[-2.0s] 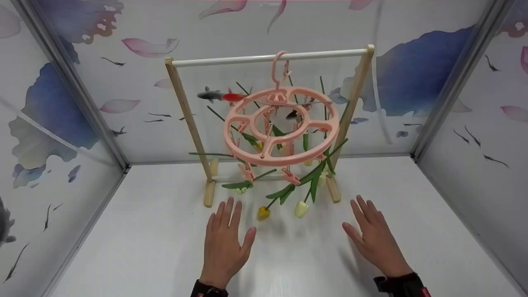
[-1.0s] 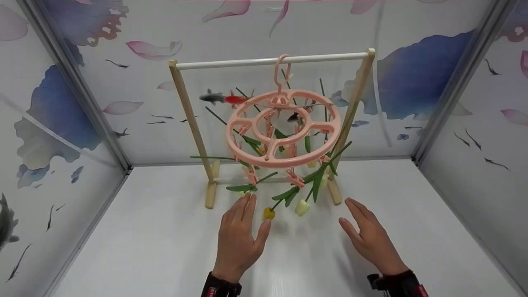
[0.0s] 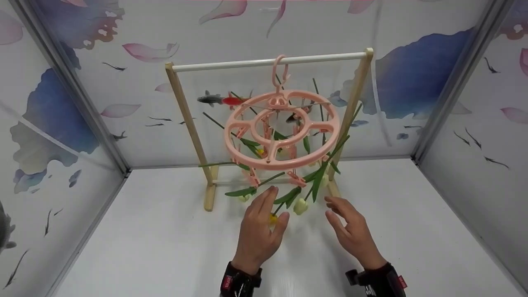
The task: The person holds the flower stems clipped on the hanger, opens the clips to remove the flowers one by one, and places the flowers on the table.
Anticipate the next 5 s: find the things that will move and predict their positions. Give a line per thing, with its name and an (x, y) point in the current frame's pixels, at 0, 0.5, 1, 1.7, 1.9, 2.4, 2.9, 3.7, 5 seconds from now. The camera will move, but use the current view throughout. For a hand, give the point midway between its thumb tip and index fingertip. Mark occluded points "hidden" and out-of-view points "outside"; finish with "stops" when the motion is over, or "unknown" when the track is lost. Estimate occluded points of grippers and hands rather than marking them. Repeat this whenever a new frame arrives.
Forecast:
yellow tulip: (299, 187) (299, 187) (299, 187) (299, 187) (299, 187) (303, 186) (304, 190) (307, 195) (307, 200)
left hand: (287, 200) (297, 193) (301, 188) (304, 190) (303, 190) (303, 193) (301, 193) (300, 193) (294, 184)
right hand: (329, 205) (322, 201) (314, 197) (312, 196) (312, 196) (312, 198) (309, 198) (309, 196) (305, 205)

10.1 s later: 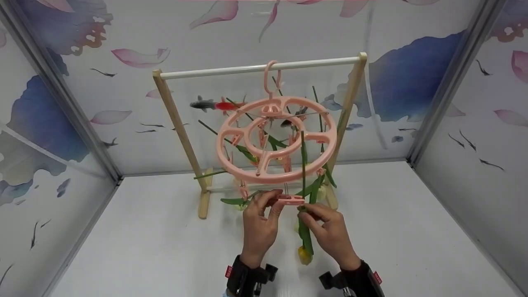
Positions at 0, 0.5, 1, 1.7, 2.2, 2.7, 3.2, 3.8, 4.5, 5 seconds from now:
yellow tulip: (304, 206) (304, 206) (304, 206) (305, 206) (306, 205) (308, 204) (311, 204) (322, 203) (340, 200) (351, 197)
left hand: (288, 197) (286, 196) (283, 194) (279, 191) (278, 190) (278, 190) (283, 191) (287, 194) (294, 197) (298, 201)
right hand: (303, 211) (304, 211) (302, 212) (304, 211) (306, 211) (308, 210) (309, 211) (321, 207) (339, 203) (349, 199)

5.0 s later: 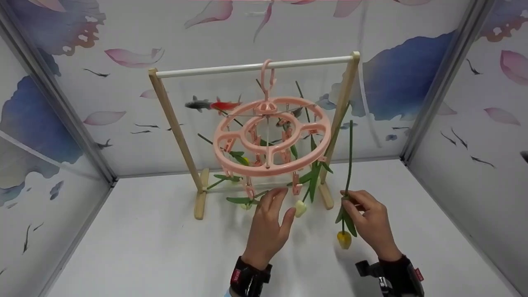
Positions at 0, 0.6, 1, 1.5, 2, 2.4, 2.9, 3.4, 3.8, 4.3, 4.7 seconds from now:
yellow tulip: (346, 195) (354, 195) (359, 198) (359, 203) (359, 212) (358, 221) (357, 227) (358, 228) stops
left hand: (295, 199) (302, 202) (305, 204) (312, 210) (316, 213) (316, 213) (315, 213) stops
right hand: (345, 197) (353, 195) (361, 198) (362, 201) (361, 208) (360, 216) (360, 221) (361, 222) stops

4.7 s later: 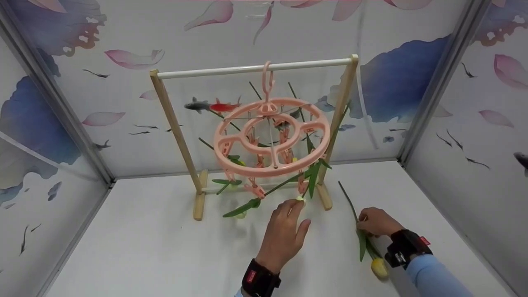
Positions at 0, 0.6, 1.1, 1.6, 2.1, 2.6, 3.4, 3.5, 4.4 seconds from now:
white tulip: (260, 199) (260, 199) (260, 199) (260, 199) (260, 199) (260, 199) (266, 193) (267, 193) (281, 196)
left hand: (311, 211) (307, 212) (295, 206) (278, 196) (264, 190) (256, 186) (260, 189) (260, 190) (271, 192)
right hand: (361, 225) (347, 217) (331, 213) (322, 211) (313, 209) (304, 214) (299, 213) (299, 212) (291, 209)

